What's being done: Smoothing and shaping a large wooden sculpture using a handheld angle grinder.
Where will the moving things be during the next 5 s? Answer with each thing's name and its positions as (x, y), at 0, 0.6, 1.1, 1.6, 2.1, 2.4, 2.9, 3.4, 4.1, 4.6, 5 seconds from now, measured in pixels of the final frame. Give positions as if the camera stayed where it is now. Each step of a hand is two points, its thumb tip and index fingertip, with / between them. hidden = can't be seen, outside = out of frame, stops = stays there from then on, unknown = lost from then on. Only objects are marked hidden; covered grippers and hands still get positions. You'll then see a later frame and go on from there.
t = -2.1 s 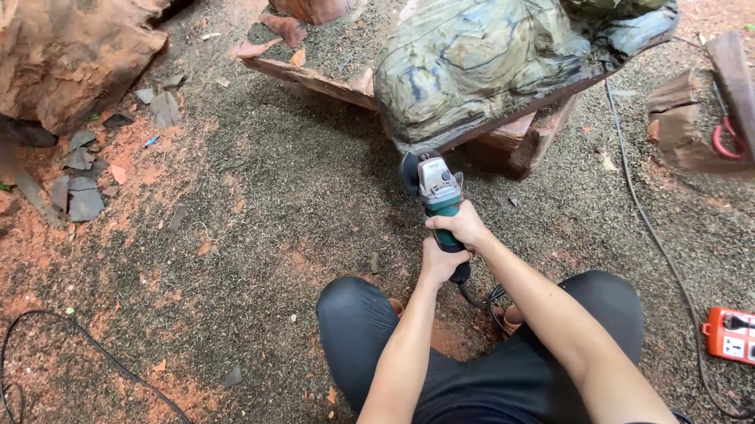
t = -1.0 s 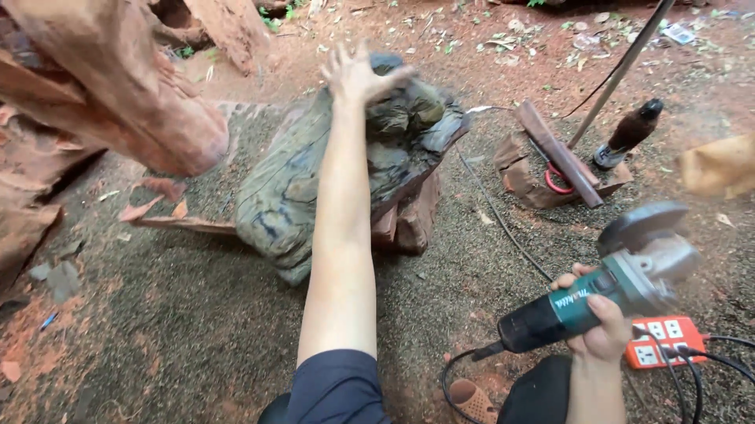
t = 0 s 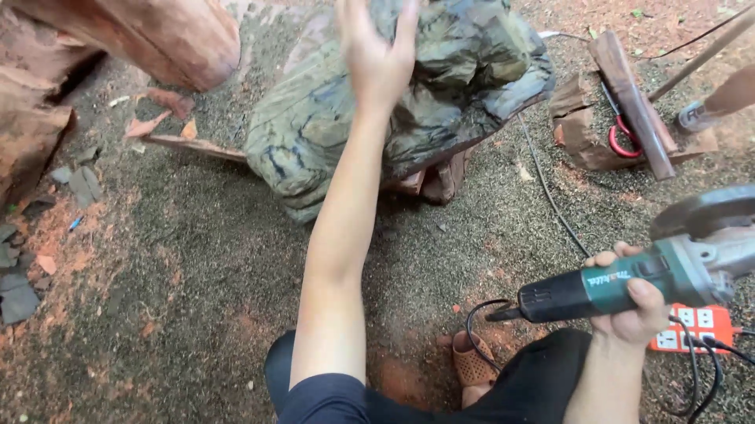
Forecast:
teal angle grinder: (637, 283) (553, 284) (415, 290) (354, 285) (321, 281) (316, 282) (319, 279) (318, 277) (318, 273) (320, 270) (323, 265)
large gray-green wooden sculpture: (403, 100) (377, 114) (359, 129) stops
right hand: (637, 285)/(625, 247) (549, 286)/(546, 250) (389, 317)/(399, 280) (322, 322)/(329, 290) (297, 308)/(313, 294) (293, 304)/(309, 294) (293, 301)/(311, 291) (296, 299)/(312, 287) (296, 299)/(311, 286) (294, 295)/(310, 282) (292, 294)/(307, 279)

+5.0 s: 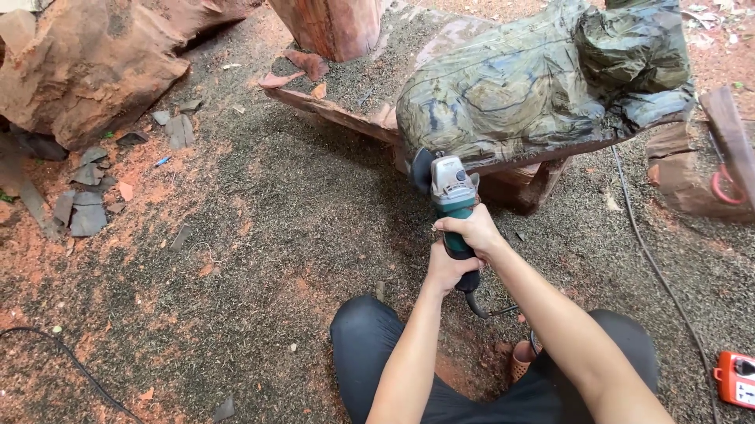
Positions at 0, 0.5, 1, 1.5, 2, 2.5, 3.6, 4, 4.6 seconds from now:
teal angle grinder: (455, 212) (450, 208) (480, 221) (437, 230) (444, 224) (447, 223) (460, 223) (463, 223) (458, 218)
right hand: (430, 227)/(443, 218) (431, 226)/(443, 212) (456, 235)/(464, 219) (417, 246)/(429, 237) (422, 240)/(436, 233) (424, 239)/(438, 232) (438, 236)/(450, 227) (443, 234)/(455, 226) (441, 231)/(448, 221)

